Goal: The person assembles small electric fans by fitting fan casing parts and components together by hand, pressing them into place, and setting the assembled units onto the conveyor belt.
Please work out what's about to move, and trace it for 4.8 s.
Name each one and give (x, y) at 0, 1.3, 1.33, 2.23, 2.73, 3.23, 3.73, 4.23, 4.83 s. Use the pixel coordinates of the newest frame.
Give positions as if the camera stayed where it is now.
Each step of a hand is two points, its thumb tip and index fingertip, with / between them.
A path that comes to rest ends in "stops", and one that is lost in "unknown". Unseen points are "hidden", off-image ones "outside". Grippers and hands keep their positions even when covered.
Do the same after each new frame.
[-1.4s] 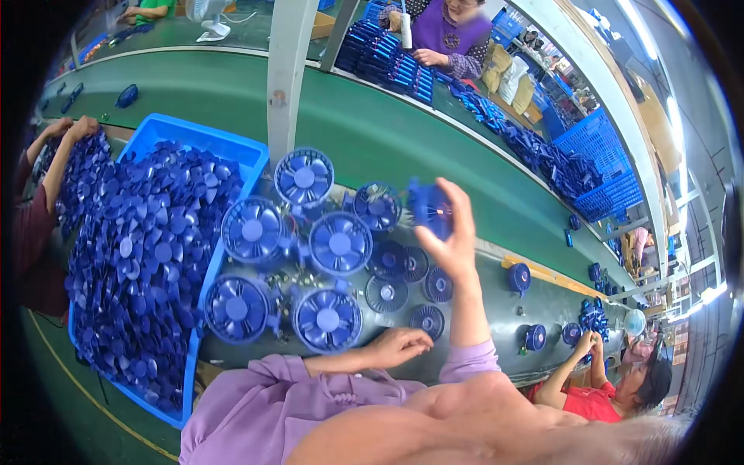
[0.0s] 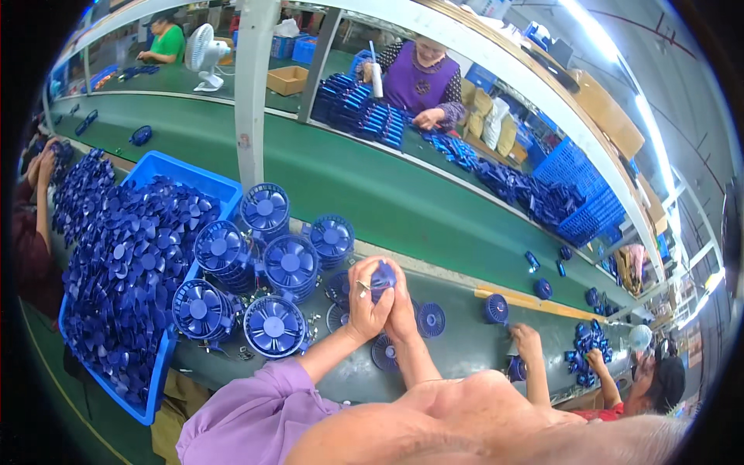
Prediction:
blue fan head with grille: (380, 280) (502, 276) (502, 276) (502, 276) (502, 276) (502, 276) (502, 276) hidden hidden
blue fan housing with blades: (331, 237) (331, 237) (331, 237) (331, 237) (317, 238) (359, 262) (357, 273) (412, 243) (435, 252)
round blue fan grille: hidden (445, 327) (445, 328) (340, 212) (334, 233) (370, 256) (376, 264) (426, 230) hidden
left hand: (392, 289)/(380, 262) (406, 317)/(411, 314) (408, 315)/(412, 312) (369, 268)/(359, 248) (360, 268)/(358, 259) (344, 257)/(354, 242) (383, 275)/(366, 250) (391, 277)/(380, 244) (379, 272)/(380, 247)
right hand: (399, 280)/(384, 261) (435, 334)/(448, 308) (436, 336)/(447, 313) (336, 209)/(336, 188) (334, 254)/(325, 213) (362, 271)/(373, 232) (388, 255)/(363, 253) (425, 225)/(422, 220) (375, 297)/(381, 268)

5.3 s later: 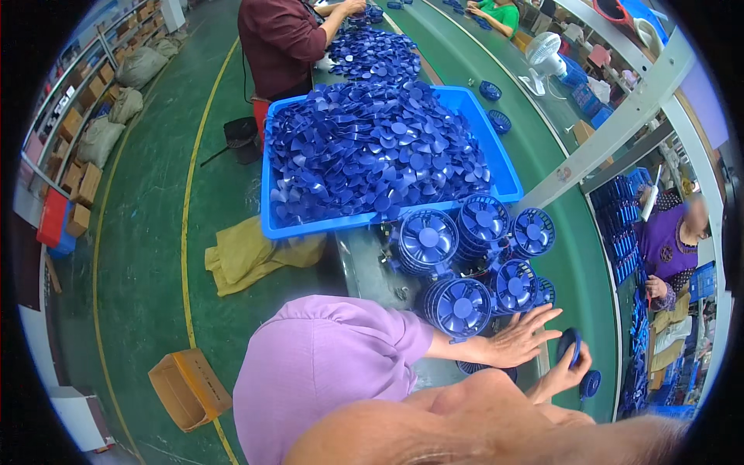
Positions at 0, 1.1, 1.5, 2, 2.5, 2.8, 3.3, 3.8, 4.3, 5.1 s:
blue fan housing with blades: (542, 293) (542, 293) (542, 293) (534, 302) (569, 341) (570, 354) (565, 349) (566, 346) (574, 368) (580, 397)
round blue fan grille: (568, 348) (544, 297) (544, 297) (535, 305) (567, 346) (567, 358) (551, 349) (542, 340) hidden hidden
left hand: (532, 349)/(551, 333) (541, 351)/(555, 343) (540, 345)/(553, 334) (531, 371)/(545, 371) (538, 357)/(554, 341) (532, 350)/(551, 318) (538, 349)/(553, 323) (536, 334)/(550, 321) (537, 342)/(549, 328) (522, 368)/(542, 349)
right hand: (569, 344)/(572, 344) (530, 311)/(555, 297) (538, 314)/(557, 293) (515, 313)/(544, 289) (549, 344)/(576, 336) (554, 356)/(577, 348) (544, 361)/(562, 336) (540, 352)/(553, 330) (535, 346)/(550, 325) (559, 382)/(576, 392)

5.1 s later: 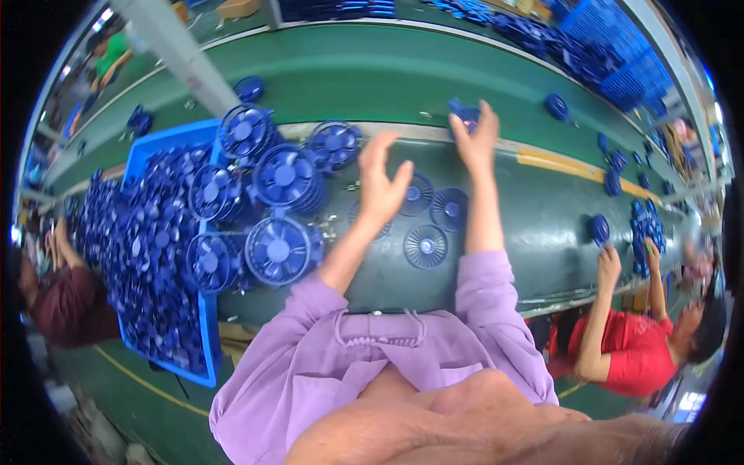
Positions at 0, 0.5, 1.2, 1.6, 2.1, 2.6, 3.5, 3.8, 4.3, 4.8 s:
blue fan housing with blades: (465, 117) (542, 114) stops
blue fan housing with blades: (335, 143) (335, 143) (335, 143) (330, 146) (383, 150) (383, 139) (393, 139) (392, 140) (385, 139) (450, 95)
round blue fan grille: (413, 194) (401, 186) (331, 136) (330, 141) (384, 150) (383, 141) hidden hidden hidden hidden
left hand: (408, 167)/(394, 137) (402, 183)/(403, 161) (382, 202)/(387, 193) (385, 202)/(392, 196) (402, 175)/(352, 137) (381, 147)/(367, 126) (399, 159)/(366, 128) (398, 153)/(371, 130) (384, 149)/(372, 129) (402, 97)/(375, 82)
right hand: (454, 120)/(479, 103) (410, 210)/(402, 174) (332, 130)/(328, 112) (341, 161)/(324, 122) (397, 139)/(383, 123) (389, 157)/(388, 116) (425, 134)/(382, 132) (410, 151)/(387, 124) (393, 147)/(387, 121) (435, 95)/(455, 80)

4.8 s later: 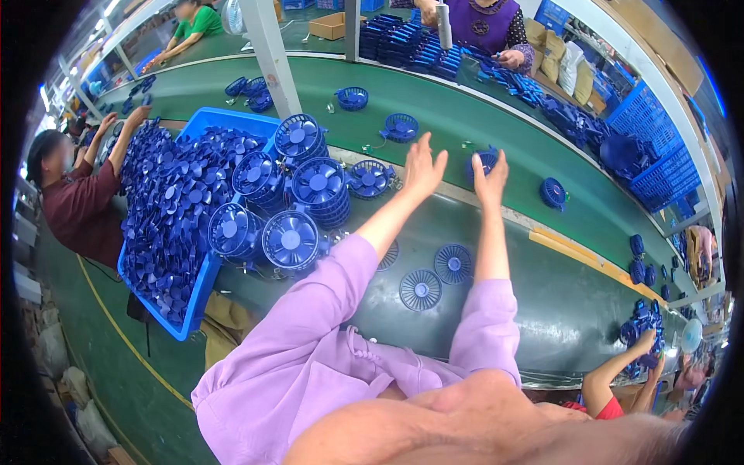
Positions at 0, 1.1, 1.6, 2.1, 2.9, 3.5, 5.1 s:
blue fan housing with blades: (485, 165) (503, 153) stops
blue fan housing with blades: (400, 128) (450, 172) (435, 187) (446, 178) (455, 180) (462, 173) (556, 185)
blue fan housing with blades: (352, 99) (352, 99) (352, 99) (352, 99) (352, 99) (352, 99) (462, 141)
round blue fan grille: (453, 264) (484, 196) (439, 190) (449, 178) (457, 178) (463, 173) hidden
round blue fan grille: (386, 253) (386, 253) (386, 253) (386, 253) (386, 253) (386, 253) (424, 233)
left hand: (440, 155)/(422, 135) (441, 158)/(432, 156) (422, 167)/(441, 170) (445, 181)/(443, 165) (449, 178)/(448, 163) (459, 172)/(459, 164) (448, 128)/(442, 127)
right hand: (470, 161)/(492, 151) (479, 197)/(486, 193) (428, 203)/(443, 173) (456, 182)/(449, 164) (465, 189)/(454, 165) (474, 178)/(451, 165) (424, 238)/(426, 231)

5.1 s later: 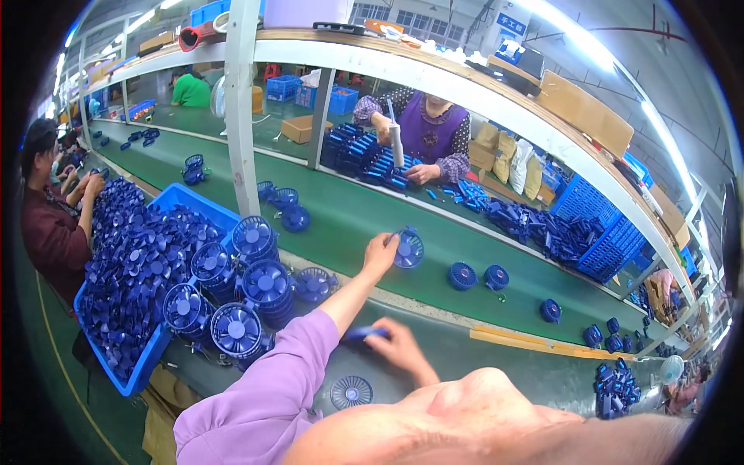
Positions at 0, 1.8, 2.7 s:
blue fan housing with blades: (407, 249) (446, 268) (446, 268)
blue fan housing with blades: (312, 285) (312, 285) (375, 314)
left hand: (396, 237)/(391, 235) (355, 307)/(349, 280) (369, 302)/(365, 295)
right hand: (366, 339)/(369, 333) (370, 341)/(374, 318) (361, 396)/(361, 368)

